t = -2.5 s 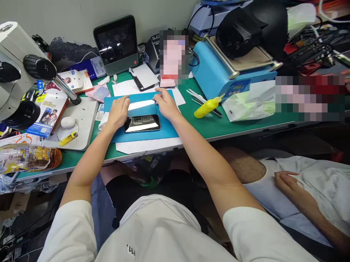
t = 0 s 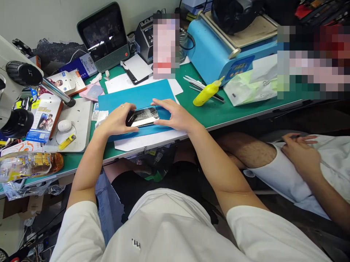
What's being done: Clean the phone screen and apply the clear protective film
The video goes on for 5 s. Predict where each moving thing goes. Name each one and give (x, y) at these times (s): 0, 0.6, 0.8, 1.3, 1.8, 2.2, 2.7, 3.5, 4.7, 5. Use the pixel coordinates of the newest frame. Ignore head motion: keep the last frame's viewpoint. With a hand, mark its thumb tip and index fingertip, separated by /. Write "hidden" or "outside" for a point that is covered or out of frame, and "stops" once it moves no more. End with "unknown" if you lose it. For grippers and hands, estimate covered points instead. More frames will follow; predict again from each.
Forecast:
left hand: (137, 129)/(134, 111) (128, 131)/(129, 111) stops
right hand: (152, 123)/(148, 100) (154, 124)/(147, 101) (153, 125)/(147, 102) (154, 125)/(146, 105) (154, 124)/(147, 106) (154, 125)/(147, 108) (154, 125)/(148, 108) (154, 124)/(147, 107) (157, 117)/(148, 103) (159, 113)/(149, 104)

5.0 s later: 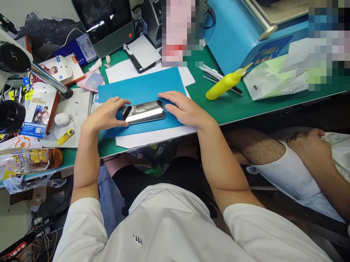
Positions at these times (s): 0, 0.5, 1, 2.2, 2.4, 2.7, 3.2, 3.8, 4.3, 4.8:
white cleaning wipe: hidden hidden (104, 116) (115, 114) (115, 117) (128, 113) (131, 110) (118, 111) (114, 111) (118, 109)
left hand: (128, 124)/(130, 106) (127, 116)/(125, 106) (107, 105)/(109, 103) (132, 129)/(127, 113) (134, 136)/(129, 119) (141, 133)/(139, 121) (142, 129)/(142, 119) (133, 131)/(129, 119) (133, 129)/(126, 113) (138, 129)/(130, 114)
right hand: (164, 105)/(153, 96) (163, 109)/(153, 97) (162, 108)/(153, 97) (162, 107)/(153, 97) (166, 101)/(155, 92) (165, 101)/(155, 91) (164, 103)/(157, 83) (164, 104)/(157, 84) (164, 104)/(157, 84) (164, 105)/(156, 88)

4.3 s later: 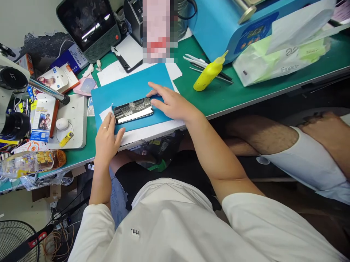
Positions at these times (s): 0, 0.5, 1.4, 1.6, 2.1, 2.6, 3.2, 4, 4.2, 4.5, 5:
white cleaning wipe: (107, 114) (110, 111) (113, 106) (112, 117) (107, 111) (110, 107) (108, 112) (110, 109) (115, 106) (134, 98) (135, 97)
left hand: (125, 128)/(118, 114) (129, 128)/(123, 114) (132, 125)/(124, 108) (131, 133)/(123, 116) (127, 125)/(118, 112) (130, 121)/(122, 109) (121, 120)/(118, 112) (119, 119)/(120, 109) (127, 116)/(127, 106) (146, 110)/(148, 100) (145, 110)/(147, 98)
right hand: (152, 102)/(144, 84) (152, 103)/(144, 87) (151, 103)/(143, 89) (150, 104)/(142, 89) (147, 116)/(140, 92) (148, 116)/(139, 93) (148, 116)/(140, 94) (148, 116)/(140, 92) (148, 116)/(141, 88) (148, 114)/(141, 87) (148, 113)/(139, 86)

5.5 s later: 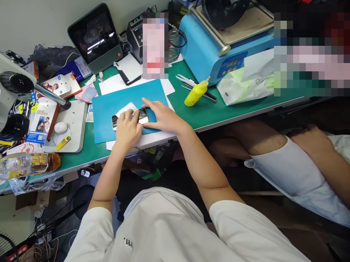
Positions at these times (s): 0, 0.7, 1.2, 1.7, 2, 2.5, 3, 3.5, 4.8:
white cleaning wipe: (127, 110) (118, 117) (134, 117) (128, 117) (136, 117) (135, 116) (128, 118) (130, 117) (129, 115)
left hand: (137, 122)/(138, 111) (123, 132)/(127, 121) (140, 135)/(141, 122) (133, 137)/(135, 125) (137, 138)/(142, 126) (134, 137)/(142, 126) (129, 139)/(136, 127) (130, 138)/(138, 124) (142, 129)/(137, 118)
right hand: (144, 125)/(139, 99) (144, 125)/(137, 100) (143, 126)/(137, 102) (143, 127)/(137, 102) (143, 127)/(138, 103) (145, 127)/(137, 103) (148, 125)/(138, 104) stops

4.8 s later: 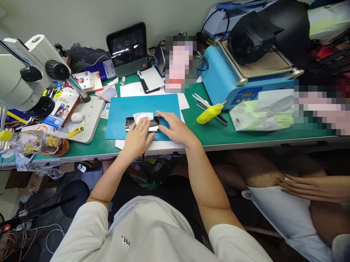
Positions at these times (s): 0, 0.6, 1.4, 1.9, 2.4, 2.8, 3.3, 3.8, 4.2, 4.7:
white cleaning wipe: (143, 117) (129, 119) (144, 122) (135, 121) (121, 126) (130, 123) (125, 110) (130, 111) (127, 107) (144, 112)
left hand: (153, 133)/(150, 122) (145, 133)/(137, 123) (157, 137)/(156, 129) (152, 134)/(146, 120) (137, 137)/(134, 122) (133, 128)/(135, 116) (133, 119)/(135, 116) (130, 115)/(131, 110) (123, 109)/(125, 110) (143, 129)/(148, 119)
right hand: (159, 126)/(154, 112) (154, 132)/(153, 112) (154, 131)/(153, 113) (154, 131)/(153, 112) (154, 130)/(153, 113) (151, 125)/(144, 107) (152, 121)/(146, 105) (150, 122)/(146, 99) (149, 120)/(145, 102) (148, 114)/(144, 98)

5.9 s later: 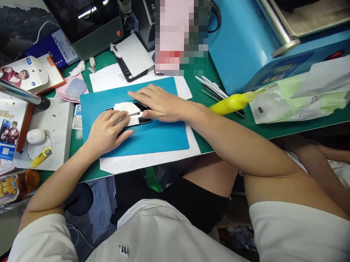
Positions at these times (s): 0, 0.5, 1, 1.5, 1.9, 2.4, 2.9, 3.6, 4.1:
white cleaning wipe: (126, 109) (140, 116) (130, 112) (129, 113) (137, 109) (128, 115) (120, 105) (113, 107) (111, 114)
left hand: (132, 131)/(131, 120) (138, 143)/(143, 126) (131, 133)/(134, 120) (134, 141)/(135, 120) (142, 133)/(146, 115) (134, 140)/(134, 123) (134, 125)/(127, 107) (122, 124)/(121, 116) (111, 122)/(112, 115)
right hand: (139, 118)/(124, 96) (141, 118)/(125, 96) (137, 113)/(124, 90) (143, 94)/(136, 84) (148, 97)/(147, 99) (148, 94)/(145, 96) (147, 99)/(139, 97) (148, 97)/(140, 96) (153, 99)/(143, 98)

